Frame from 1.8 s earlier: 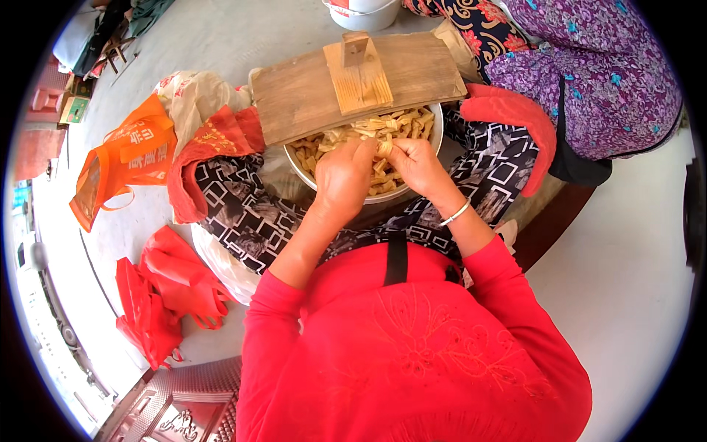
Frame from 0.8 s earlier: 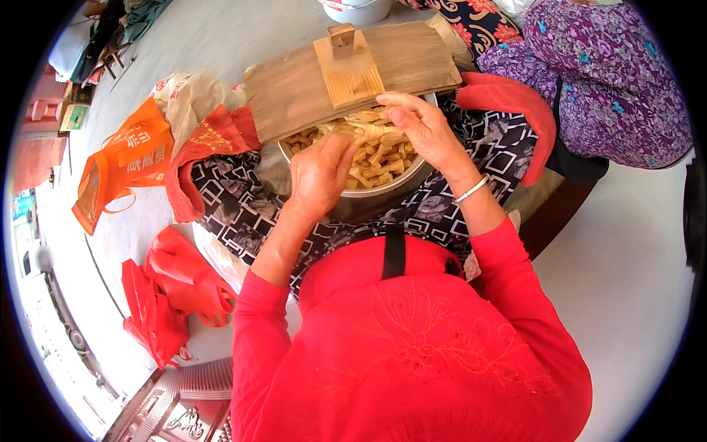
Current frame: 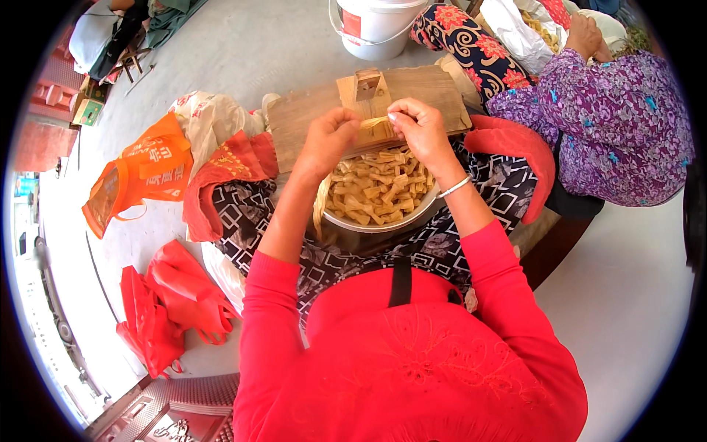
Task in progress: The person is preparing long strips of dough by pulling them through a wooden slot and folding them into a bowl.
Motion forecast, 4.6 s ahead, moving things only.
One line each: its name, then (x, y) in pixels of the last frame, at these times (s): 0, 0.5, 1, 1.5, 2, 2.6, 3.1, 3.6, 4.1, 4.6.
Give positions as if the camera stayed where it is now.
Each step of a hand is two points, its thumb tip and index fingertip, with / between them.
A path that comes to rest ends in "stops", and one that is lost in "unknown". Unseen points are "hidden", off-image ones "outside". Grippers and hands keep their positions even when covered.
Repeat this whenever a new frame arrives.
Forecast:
long pale yellow dough strip: (370, 123) (371, 141) (382, 227) (383, 239) (387, 238) (382, 239) (364, 242) (406, 234) (422, 139) (399, 199)
white plastic bag: (224, 276) (224, 276) (224, 276) (241, 275) (228, 278) (232, 254) (242, 286) stops
left hand: (355, 122)/(359, 125) (367, 144)/(366, 143) (209, 253)/(206, 248) (256, 303)/(248, 300) (215, 240)/(213, 226) (250, 225)/(255, 217) (275, 257)/(269, 239) (395, 182)/(386, 186) (428, 162)/(428, 142) (388, 203)/(394, 185)
right hand: (391, 116)/(388, 116) (382, 134)/(382, 126) (410, 182)/(427, 189) (393, 201)/(404, 204) (393, 203)/(405, 207) (391, 203)/(402, 207) (383, 199)/(391, 201) (395, 226)/(393, 229) (419, 130)/(415, 113) (392, 195)/(386, 206)

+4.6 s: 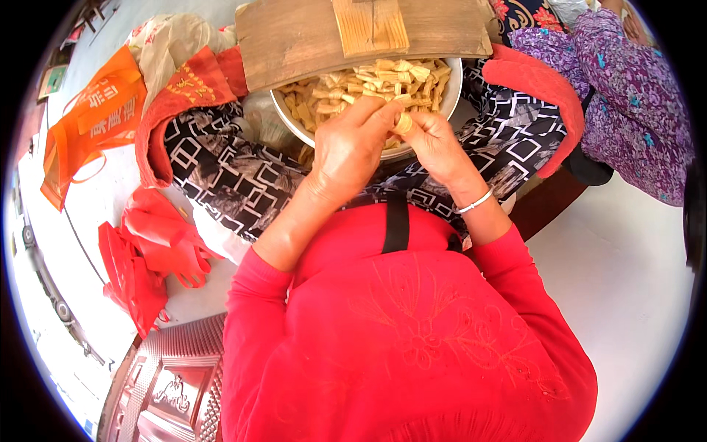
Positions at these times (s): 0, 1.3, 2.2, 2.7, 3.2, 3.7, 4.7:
long pale yellow dough strip: (402, 124) (378, 113) (364, 26) (397, 66) (457, 167) (430, 77) (392, 98)
left hand: (387, 128)/(398, 107) (351, 118)/(348, 115) (343, 23)/(344, 26) (386, 78)/(389, 83) (413, 119)/(439, 145) (423, 104)/(428, 102) (388, 99)/(382, 101)
right hand: (394, 119)/(383, 131) (408, 114)/(413, 103) (397, 23)/(394, 23) (376, 73)/(385, 74) (453, 173)/(418, 175) (433, 72)/(430, 54) (395, 111)/(395, 107)

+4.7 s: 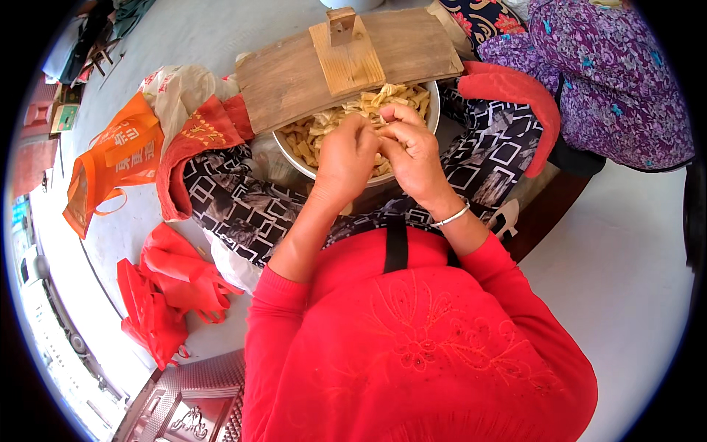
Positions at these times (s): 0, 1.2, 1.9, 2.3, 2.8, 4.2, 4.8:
long pale yellow dough strip: (377, 128) (369, 141) (346, 89) (347, 75) (343, 94) (377, 134) (379, 151)
left hand: (374, 130)/(370, 132) (354, 137)/(354, 142) (335, 87)/(337, 87) (336, 67)/(333, 71) (331, 93)/(324, 98) (371, 148)/(384, 144) (364, 159)/(367, 146)
right hand: (381, 139)/(380, 136) (395, 145)/(408, 138) (373, 76)/(371, 82) (368, 68)/(372, 69) (377, 85)/(379, 85) (375, 133)/(357, 124) (370, 151)/(372, 160)

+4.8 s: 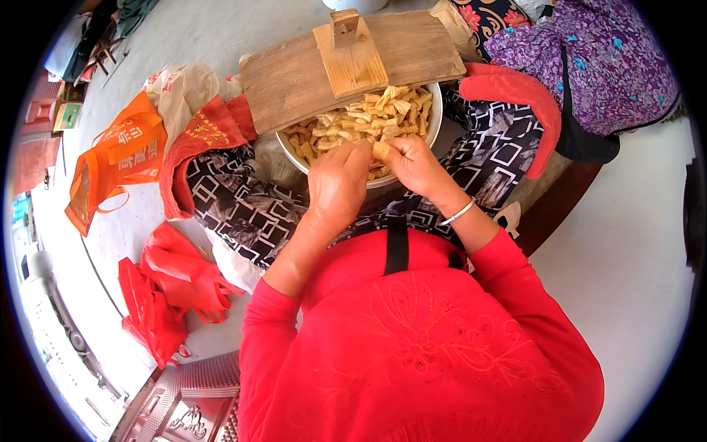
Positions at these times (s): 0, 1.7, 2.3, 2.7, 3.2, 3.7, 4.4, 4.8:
long pale yellow dough strip: (381, 151) (361, 106) (351, 74) (358, 118) (374, 219) (388, 124) (382, 127) (350, 136)
left hand: (367, 160)/(369, 146) (348, 104)/(353, 109) (338, 70)/(334, 70) (345, 118)/(346, 119) (374, 153)/(380, 161) (386, 146)/(390, 138) (373, 135)/(369, 142) (345, 153)/(342, 148)
right hand: (372, 152)/(374, 161) (387, 95)/(381, 96) (378, 69)/(375, 65) (376, 120)/(378, 110) (373, 208)/(358, 213) (390, 124)/(391, 119) (386, 133)/(385, 130) (402, 106)/(400, 80)

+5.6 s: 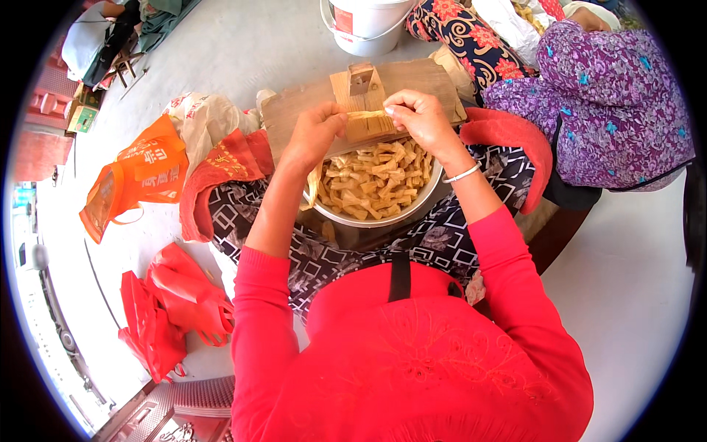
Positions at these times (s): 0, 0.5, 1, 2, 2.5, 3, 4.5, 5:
long pale yellow dough strip: (358, 115) (339, 126) (349, 211) (388, 173) (396, 172) (391, 187) (384, 167) (376, 150)
left hand: (344, 116)/(346, 118) (333, 130)/(333, 131) (365, 163)/(369, 168) (384, 186)/(382, 186) (384, 190)/(386, 177) (387, 198)/(389, 171) (370, 176)/(371, 186) (359, 151)/(364, 157)
right hand: (387, 109)/(385, 111) (391, 147)/(392, 144) (369, 145)/(375, 146) (390, 172)/(400, 177) (394, 174)/(399, 178) (389, 186)/(386, 191) (393, 172)/(386, 161) (397, 147)/(393, 144)

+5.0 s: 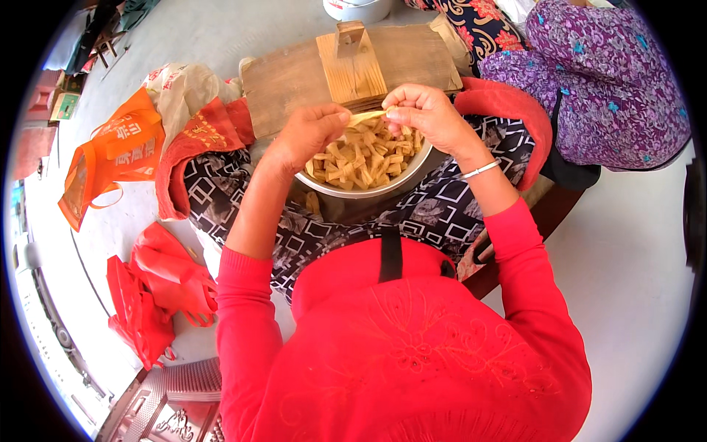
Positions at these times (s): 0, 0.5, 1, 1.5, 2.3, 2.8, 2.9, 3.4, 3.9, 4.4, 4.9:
long pale yellow dough strip: (365, 116) (347, 85) (358, 105) (372, 132) (375, 140) (376, 155) (371, 154) (373, 154) (354, 160) (371, 149) (372, 155)
left hand: (346, 117)/(351, 124) (332, 75)/(331, 80) (346, 99)/(351, 107) (356, 128)/(368, 130) (364, 150)/(368, 131) (377, 168)/(375, 144) (379, 160)/(373, 137) (361, 155)/(378, 159) (335, 173)/(342, 167) (354, 159)/(356, 150) (352, 162)/(352, 163)
right hand: (388, 113)/(383, 110) (375, 80)/(373, 78) (357, 98)/(361, 96) (369, 128)/(351, 124) (372, 140)/(365, 147) (372, 159)/(363, 154) (371, 160)/(369, 160) (378, 150)/(374, 144) (406, 129)/(399, 119) (384, 156)/(382, 150) (390, 152)/(385, 150)

